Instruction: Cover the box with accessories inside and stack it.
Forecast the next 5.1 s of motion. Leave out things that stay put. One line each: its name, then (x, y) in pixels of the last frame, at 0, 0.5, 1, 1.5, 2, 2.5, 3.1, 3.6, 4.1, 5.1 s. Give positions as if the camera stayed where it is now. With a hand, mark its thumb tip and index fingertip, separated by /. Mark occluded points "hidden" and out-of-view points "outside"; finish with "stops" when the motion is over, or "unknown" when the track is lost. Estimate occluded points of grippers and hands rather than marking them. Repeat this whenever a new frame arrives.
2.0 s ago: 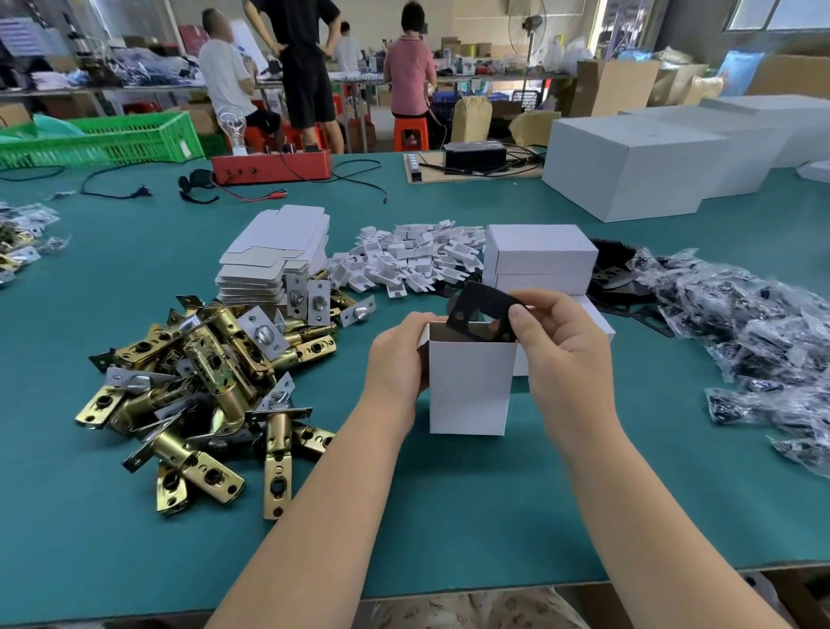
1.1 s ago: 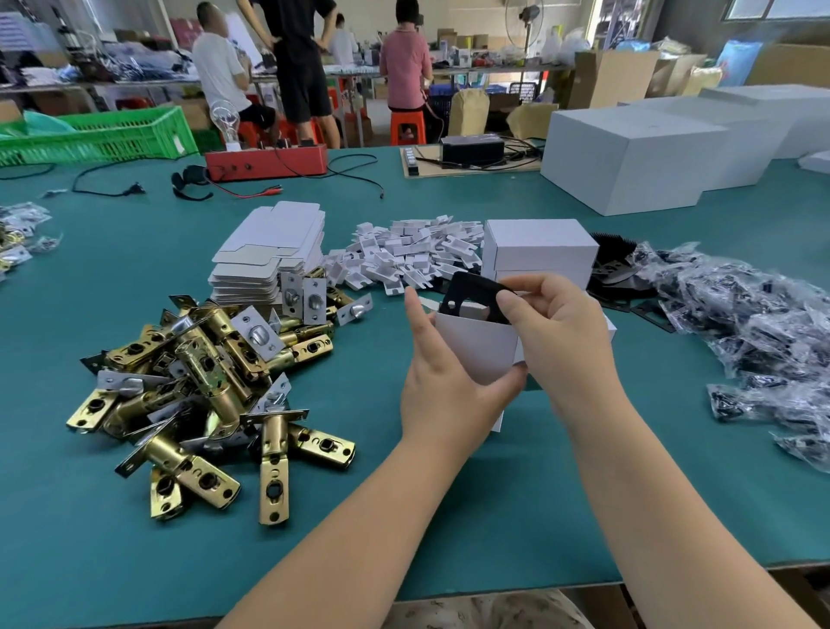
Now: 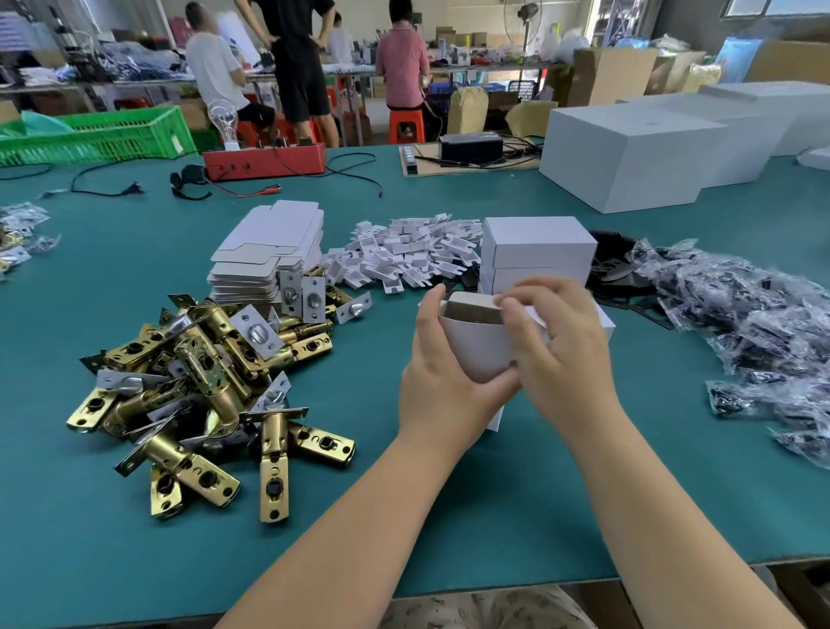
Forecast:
small white cardboard box: (480, 350) (481, 351) (469, 360) (471, 361) (474, 360) (484, 361) (484, 367) (481, 360) (477, 359) (474, 363)
small plastic bag of screws: hidden hidden hidden hidden (667, 303) (582, 258) (462, 318) hidden hidden hidden
left hand: (532, 364)/(450, 284) (494, 340)/(461, 289) (463, 332)/(436, 299) (464, 335)/(436, 301) (466, 338)/(447, 307) (467, 339)/(459, 289) (465, 338)/(455, 289) (472, 330)/(429, 286) (453, 317)/(431, 266) (445, 327)/(443, 273)
right hand: (505, 296)/(492, 302) (629, 346)/(639, 320) (636, 330)/(662, 319) (651, 328)/(642, 322) (668, 305)/(665, 302) (572, 256)/(576, 229) (458, 301)/(458, 292) (500, 295)/(482, 283) (514, 324)/(530, 288) (511, 327)/(522, 286)

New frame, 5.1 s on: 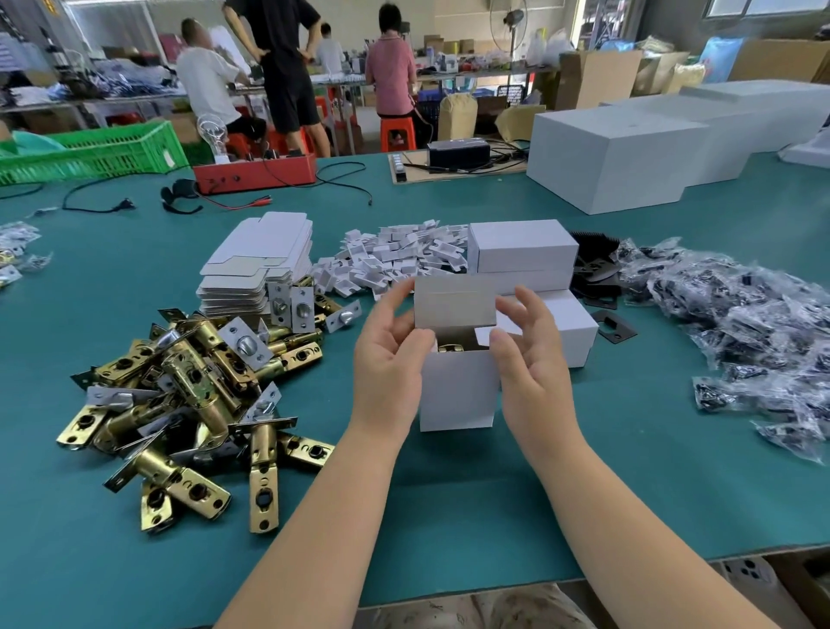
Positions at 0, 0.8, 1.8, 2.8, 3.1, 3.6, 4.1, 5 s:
small white cardboard box: (458, 367) (454, 372) (454, 374) (452, 361) (439, 334) (527, 302) (543, 305) (537, 301)
left hand: (430, 332)/(425, 280) (452, 315)/(450, 321) (448, 317)/(459, 310) (440, 386)/(450, 312) (433, 339)/(418, 301) (515, 388)/(476, 288) (531, 404)/(491, 316) (547, 402)/(488, 322)
right hand: (493, 330)/(503, 290) (474, 337)/(470, 320) (478, 313)/(467, 307) (440, 369)/(466, 301) (452, 361)/(490, 309) (553, 324)/(583, 279) (577, 315)/(593, 284) (581, 305)/(587, 298)

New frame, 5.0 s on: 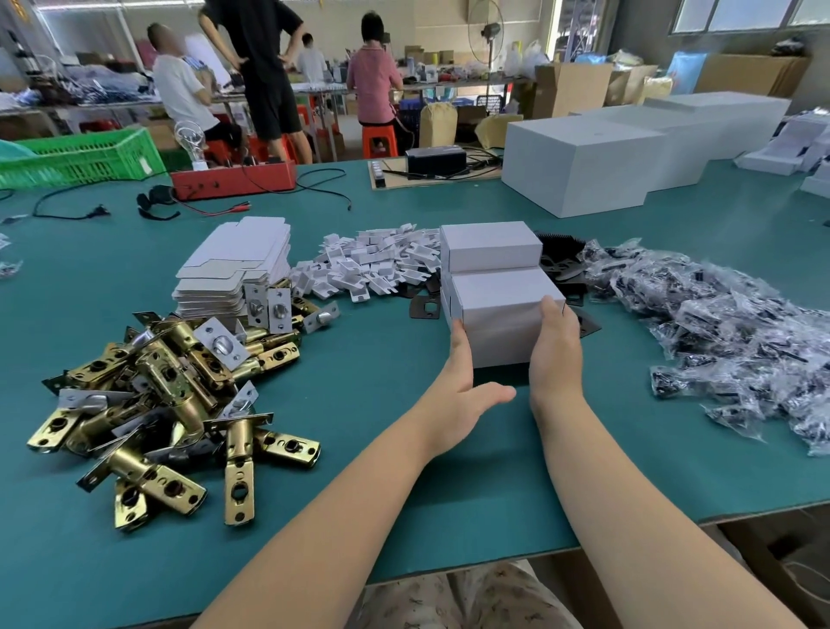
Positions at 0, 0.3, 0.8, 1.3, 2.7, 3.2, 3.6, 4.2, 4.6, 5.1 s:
white folding carton: (237, 244) (237, 244) (237, 244) (237, 244) (237, 244) (238, 241) (242, 246) (322, 207) (419, 257) (441, 319)
left hand: (513, 391)/(459, 319) (504, 387)/(461, 317) (513, 399)/(460, 316) (512, 401)/(458, 321) (316, 264)/(313, 250) (299, 289)/(283, 283) (289, 276)/(262, 272) (261, 210)/(275, 211) (375, 306)/(380, 304) (392, 330)/(388, 313)
right hand: (546, 300)/(553, 295) (539, 304)/(530, 304) (537, 297)/(538, 289) (541, 296)/(536, 294) (552, 305)/(542, 300) (558, 309)/(542, 304) (557, 310)/(543, 303) (528, 308)/(537, 289) (431, 324)/(429, 307) (460, 328)/(451, 317)

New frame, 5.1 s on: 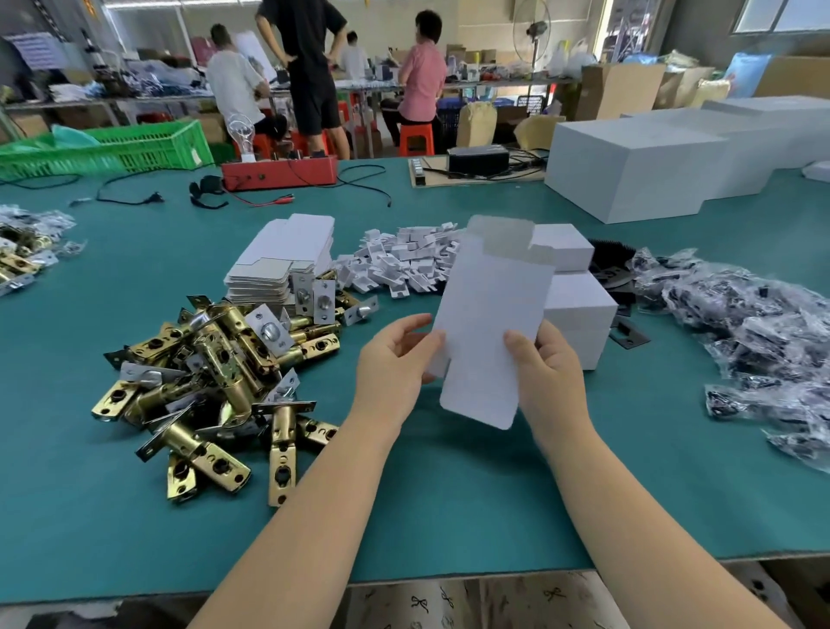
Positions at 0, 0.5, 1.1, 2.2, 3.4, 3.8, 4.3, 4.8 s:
white folding carton: (492, 320) (485, 315) (493, 319) (451, 311) (470, 307) (452, 309) (469, 330) (457, 356)
left hand: (436, 328)/(433, 311) (468, 360)/(452, 306) (465, 360)/(453, 304) (480, 362)/(410, 302) (441, 347)/(388, 279) (430, 320)/(427, 316) (437, 334)/(454, 329) (425, 311)/(446, 328)
right hand: (505, 330)/(498, 319) (489, 340)/(512, 297) (533, 305)/(493, 310) (479, 367)/(473, 317) (492, 365)/(501, 281) (487, 364)/(482, 289) (501, 321)/(495, 333) (493, 326)/(513, 369)

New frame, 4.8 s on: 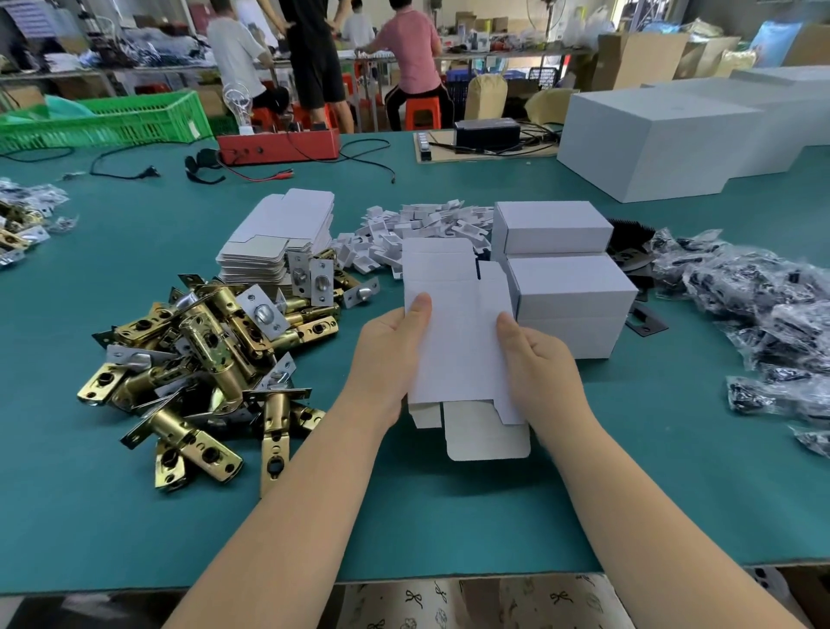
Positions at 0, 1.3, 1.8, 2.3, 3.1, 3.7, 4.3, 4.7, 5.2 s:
white folding carton: (462, 344) (479, 381) (527, 394) (504, 376) (494, 419) (435, 390) (449, 381) (456, 378) (479, 312)
left hand: (428, 294)/(451, 313) (461, 328)/(480, 297) (462, 325)/(482, 291) (469, 316)/(459, 301) (441, 342)/(468, 337) (398, 300)/(406, 322) (408, 319)/(404, 317) (411, 315)/(407, 309) (374, 267)/(403, 239)
right hand: (501, 311)/(522, 358) (497, 321)/(497, 307) (493, 315)/(467, 324) (543, 293)/(500, 302) (472, 340)/(462, 321) (472, 392)/(444, 341) (483, 372)/(459, 332) (484, 365)/(473, 323) (528, 327)/(525, 275)

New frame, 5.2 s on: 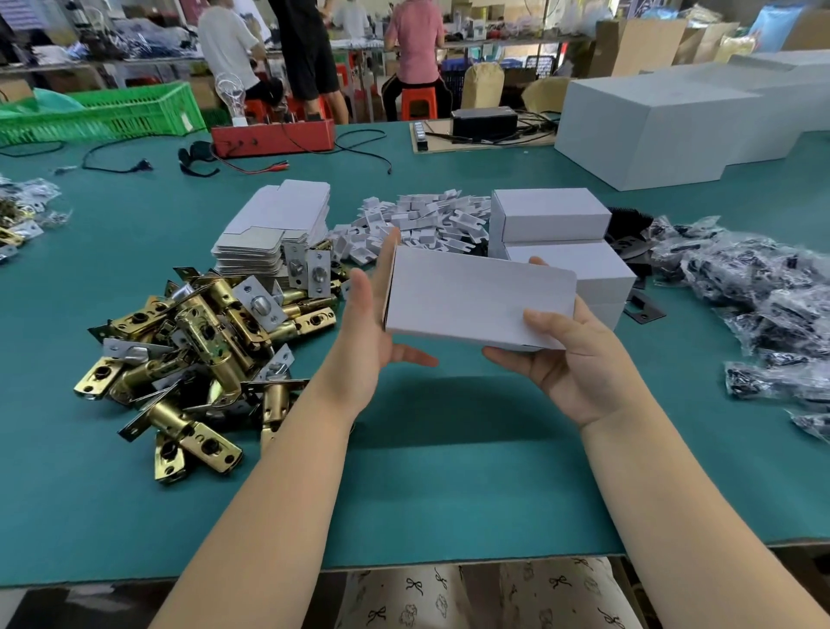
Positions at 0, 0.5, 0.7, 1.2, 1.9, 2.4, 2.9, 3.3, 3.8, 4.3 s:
white folding carton: (477, 300) (474, 307) (478, 304) (473, 303) (475, 305) (471, 305) (472, 308) (452, 319) (497, 320) (470, 322)
left hand: (371, 254)/(399, 227) (404, 277)/(404, 245) (382, 262)/(396, 244) (370, 263)/(402, 240) (388, 274)/(405, 251) (373, 258)/(407, 244) (410, 285)/(401, 255) (424, 330)/(436, 331) (450, 299)/(445, 287) (445, 290)/(481, 287)
right hand: (526, 314)/(523, 262) (509, 316)/(520, 264) (516, 314)/(522, 266) (516, 314)/(523, 267) (512, 313)/(521, 264) (504, 312)/(523, 261) (506, 306)/(510, 267) (475, 330)/(463, 283) (528, 294)/(520, 307) (511, 297)/(476, 288)

